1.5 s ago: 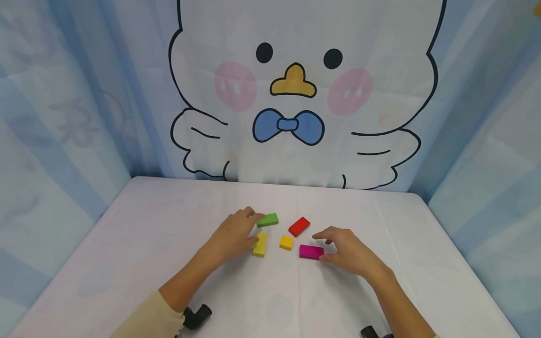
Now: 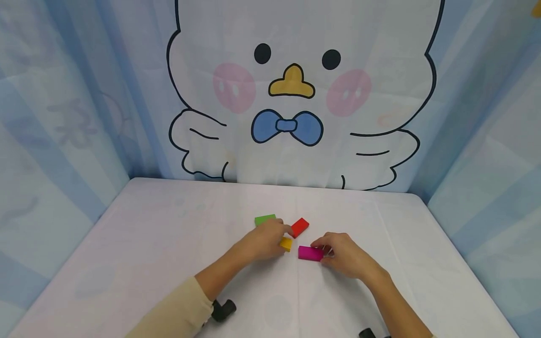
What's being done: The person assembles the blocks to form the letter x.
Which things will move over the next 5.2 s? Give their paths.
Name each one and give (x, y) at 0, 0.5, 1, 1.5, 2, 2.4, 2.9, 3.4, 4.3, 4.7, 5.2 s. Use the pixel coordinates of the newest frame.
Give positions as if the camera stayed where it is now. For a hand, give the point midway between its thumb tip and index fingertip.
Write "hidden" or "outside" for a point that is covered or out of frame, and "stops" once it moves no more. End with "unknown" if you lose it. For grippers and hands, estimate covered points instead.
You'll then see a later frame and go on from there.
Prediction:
small orange-yellow square block: (287, 244) (287, 243) (288, 244) (286, 250) (284, 260) (284, 268) stops
left hand: (291, 244) (293, 246) (293, 246) (290, 253) (287, 263) (289, 271) (289, 271) (280, 274) (279, 289) stops

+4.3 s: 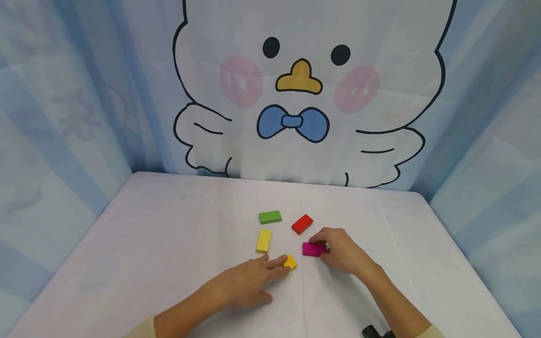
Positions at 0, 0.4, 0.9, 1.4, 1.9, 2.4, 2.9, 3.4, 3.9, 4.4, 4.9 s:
magenta rectangular block: (314, 249) (314, 249) (314, 250) (316, 253) (317, 257) (316, 266) (312, 274) (309, 277) (309, 278) (308, 279) (304, 279)
right hand: (315, 249) (315, 249) (316, 250) (317, 253) (317, 256) (317, 264) (312, 272) (308, 276) (312, 274) (312, 274) (307, 277)

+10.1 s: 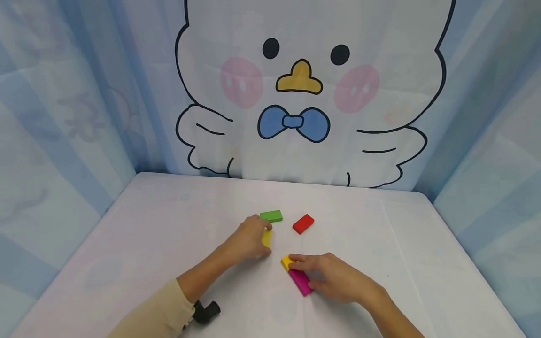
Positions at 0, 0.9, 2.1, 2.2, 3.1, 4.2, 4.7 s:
light yellow rectangular block: (266, 238) (265, 242) (266, 259) (266, 260) (270, 270) (275, 273) (276, 273)
left hand: (273, 241) (271, 246) (272, 263) (273, 264) (277, 273) stops

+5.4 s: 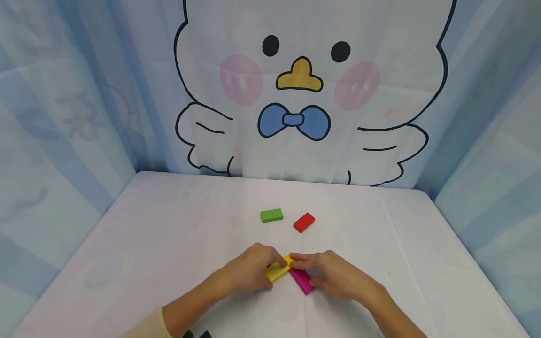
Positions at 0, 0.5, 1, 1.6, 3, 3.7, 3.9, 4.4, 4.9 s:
right hand: (300, 273) (301, 271) (300, 272) (303, 269) (312, 226) (306, 219) stops

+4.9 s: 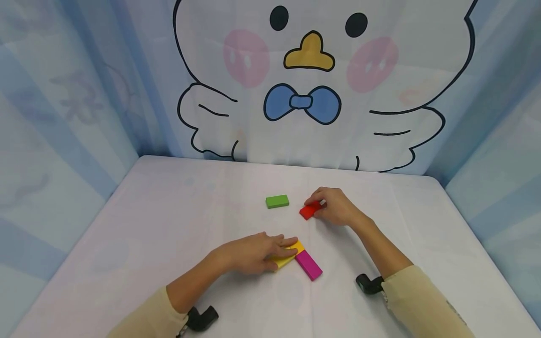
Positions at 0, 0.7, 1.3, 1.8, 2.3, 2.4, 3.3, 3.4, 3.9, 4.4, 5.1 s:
red rectangular block: (310, 210) (313, 214) (316, 220) (316, 227) (313, 234) (313, 234) (312, 238) stops
right hand: (311, 208) (313, 212) (317, 218) (316, 226) (314, 232) (313, 233) (310, 238) stops

